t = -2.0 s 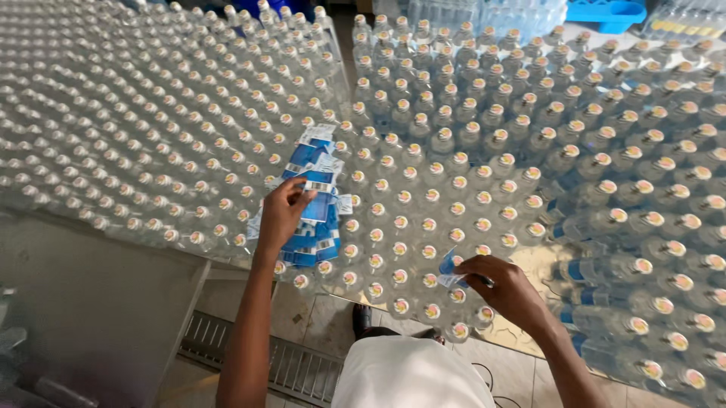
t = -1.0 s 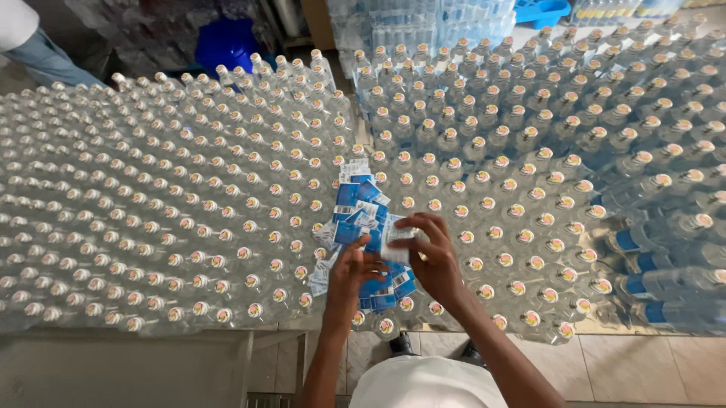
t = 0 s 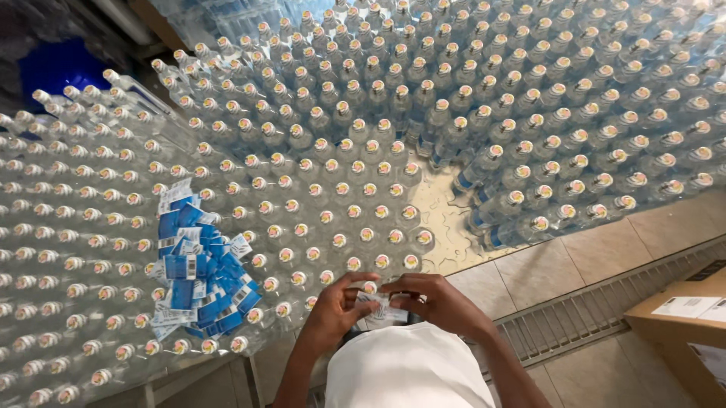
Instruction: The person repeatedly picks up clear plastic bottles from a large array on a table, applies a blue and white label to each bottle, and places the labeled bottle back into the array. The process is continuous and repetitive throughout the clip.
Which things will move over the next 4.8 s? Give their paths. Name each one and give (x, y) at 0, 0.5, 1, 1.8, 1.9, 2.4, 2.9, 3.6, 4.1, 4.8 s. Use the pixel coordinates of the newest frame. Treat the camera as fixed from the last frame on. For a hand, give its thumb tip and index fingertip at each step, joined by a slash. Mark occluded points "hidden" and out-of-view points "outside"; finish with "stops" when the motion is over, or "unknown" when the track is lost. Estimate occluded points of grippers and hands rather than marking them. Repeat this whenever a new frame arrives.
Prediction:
clear plastic bottle: (420, 241) (421, 244) (441, 248) (457, 260) (456, 257) (438, 257) (398, 263) (373, 282) (467, 278) (473, 166)
blue and white label: (382, 306) (407, 263) (406, 240) (427, 231) (431, 232) (443, 263) (408, 281) (396, 318) (466, 287) hidden
left hand: (379, 305)/(379, 280) (404, 253)/(399, 252) (398, 234)/(396, 240) (429, 243)/(408, 227) (431, 244)/(401, 219) (460, 282)/(430, 249) (419, 272)/(393, 241) (368, 260)/(354, 238) (492, 300)/(460, 241) (366, 262)/(333, 243)
right hand: (390, 304)/(378, 293) (420, 261)/(425, 232) (434, 262)/(442, 236) (464, 284)/(467, 240) (462, 285)/(466, 240) (446, 293)/(464, 228) (393, 306)/(414, 231) (381, 335)/(398, 276) (483, 299)/(491, 246) (466, 161)/(471, 148)

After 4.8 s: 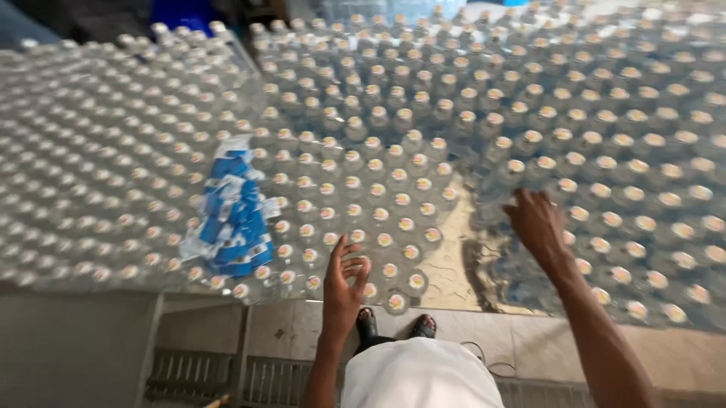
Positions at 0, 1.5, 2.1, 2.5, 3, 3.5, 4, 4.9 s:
clear plastic bottle: hidden hidden (425, 284) (425, 284) (447, 256) (454, 281) (428, 273) (363, 256)
blue and white label: hidden (328, 274) (387, 266) (388, 266) (406, 256) (422, 243) (412, 252) (371, 272)
left hand: (366, 266)/(345, 237) (329, 261)/(327, 239) (376, 274)/(374, 261) (388, 267)/(384, 253) (394, 248)/(394, 256) (415, 249)/(413, 255) (407, 262)/(393, 232) (368, 235)/(361, 205)
right hand: (505, 207)/(515, 196) (356, 280)/(359, 259) (416, 285)/(421, 275) (429, 265)/(443, 237) (434, 268)/(451, 245) (453, 303)/(471, 273) (425, 302)/(444, 263) (368, 298)/(393, 252)

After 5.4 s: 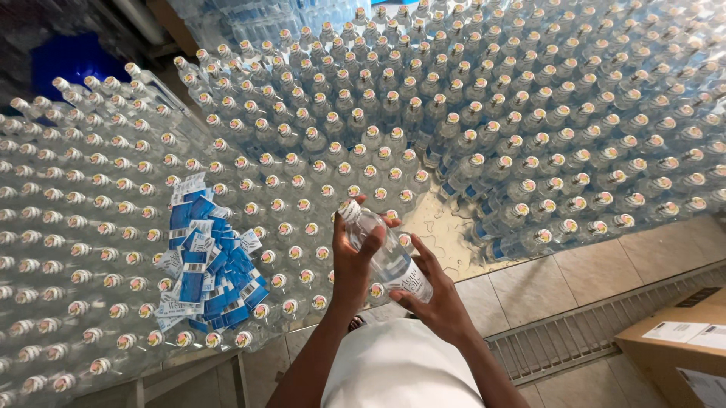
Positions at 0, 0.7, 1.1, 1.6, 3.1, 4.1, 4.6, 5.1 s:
clear plastic bottle: (383, 252) (419, 240) (505, 237) (500, 193) hidden hidden hidden hidden
clear plastic bottle: hidden hidden hidden hidden (400, 239) (437, 208) (440, 252) (414, 242)
blue and white label: (405, 280) (441, 273) hidden hidden hidden hidden hidden hidden
blue and white label: hidden hidden hidden hidden (373, 286) (381, 241) (403, 222) (422, 255)
left hand: (382, 230)/(364, 201) (415, 219)/(391, 190) (511, 257)/(478, 188) (280, 245)/(262, 229) (374, 279)/(352, 245) (371, 237)/(372, 247) (398, 222)/(397, 229) (430, 261)/(407, 241)
right hand: (392, 292)/(411, 236) (440, 284)/(454, 227) (492, 253)/(490, 226) (493, 189)/(504, 179) (391, 280)/(384, 269) (433, 226)/(447, 201) (449, 275)/(450, 236) (435, 284)/(439, 219)

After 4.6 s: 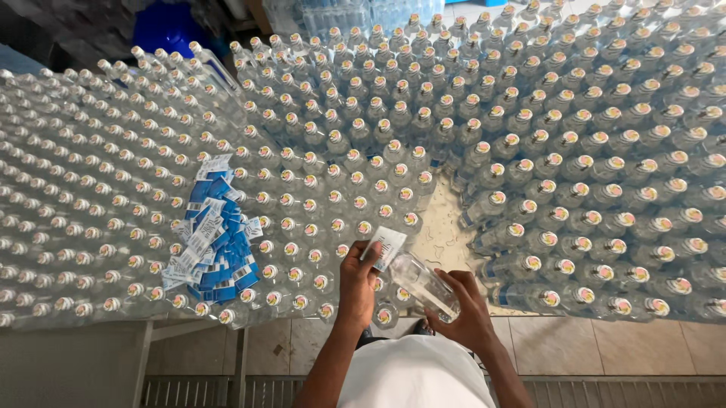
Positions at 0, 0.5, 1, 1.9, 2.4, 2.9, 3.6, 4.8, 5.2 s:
clear plastic bottle: (422, 284) (388, 271) (339, 272) (401, 317) (462, 238) (450, 162) hidden hidden hidden
clear plastic bottle: hidden hidden hidden hidden hidden hidden (404, 294) (404, 294) (429, 286)
blue and white label: (385, 247) (394, 286) (354, 302) (398, 327) (456, 250) hidden hidden hidden hidden
blue and white label: hidden hidden hidden hidden hidden hidden (202, 231) (356, 297) (382, 269)
left hand: (378, 247)/(378, 252) (397, 295)/(387, 266) (337, 253)/(330, 220) (423, 344)/(390, 253) (402, 288)/(376, 233) (238, 275)/(212, 255) (186, 235)/(176, 223) (351, 293)/(350, 283) (371, 266)/(379, 271)
right hand: (427, 310)/(437, 271) (394, 320)/(424, 253) (342, 315)/(393, 254) (403, 341)/(431, 286) (456, 226)/(468, 217) (440, 152)/(454, 145) (442, 250)/(451, 239) (401, 311)/(414, 278) (419, 301)/(437, 283)

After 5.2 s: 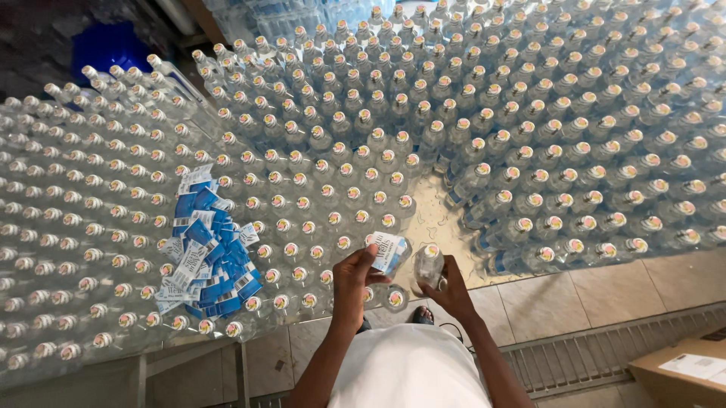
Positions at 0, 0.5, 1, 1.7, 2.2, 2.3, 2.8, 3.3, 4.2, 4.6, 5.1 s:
clear plastic bottle: (429, 266) (447, 268) (438, 247) (377, 270) (347, 285) (363, 293) (450, 243) (451, 170) hidden hidden hidden
clear plastic bottle: (403, 209) (403, 209) (403, 209) (403, 209) (403, 209) (403, 209) (403, 209) (403, 209) (400, 209) (412, 221) (444, 226)
blue and white label: (387, 253) (424, 236) (443, 257) (400, 292) (367, 309) (371, 322) (446, 256) (452, 193) hidden hidden hidden
blue and white label: hidden hidden hidden hidden hidden hidden hidden (170, 285) (186, 254) (175, 256) (189, 235)
left hand: (376, 251)/(384, 255) (415, 239)/(413, 225) (453, 269)/(431, 247) (358, 244)/(341, 219) (344, 265)/(319, 226) (388, 298)/(343, 234) (416, 284)/(380, 222) (200, 310)/(177, 299) (185, 272)/(166, 267) (182, 260)/(147, 256) (196, 236)/(169, 230)
right hand: (421, 282)/(435, 262) (451, 292)/(456, 259) (455, 282)/(459, 226) (393, 304)/(402, 246) (377, 320)/(395, 258) (420, 303)/(433, 257) (448, 239)/(456, 226) (444, 156)/(454, 143) (394, 228)/(399, 199) (398, 239)/(417, 216) (434, 244)/(453, 225)

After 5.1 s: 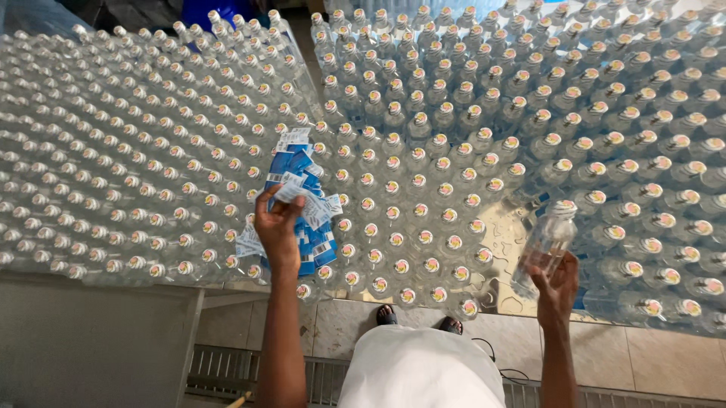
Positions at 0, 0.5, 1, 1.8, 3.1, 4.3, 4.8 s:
clear plastic bottle: (544, 249) (494, 276) (521, 276) (530, 284) (582, 330) hidden hidden
blue and white label: (298, 196) (428, 226) (502, 250) (542, 298) hidden hidden hidden
left hand: (303, 199)/(280, 187) (422, 212)/(420, 212) (490, 234)/(493, 230) (538, 275)/(514, 233) (589, 364)/(585, 270) (293, 220)/(291, 210) (339, 226)/(336, 218)
right hand: (531, 265)/(553, 251) (489, 304)/(508, 261) (516, 303)/(528, 262) (560, 317)/(544, 235) (559, 332)/(577, 292) (517, 259)/(516, 253) (474, 274)/(481, 242)

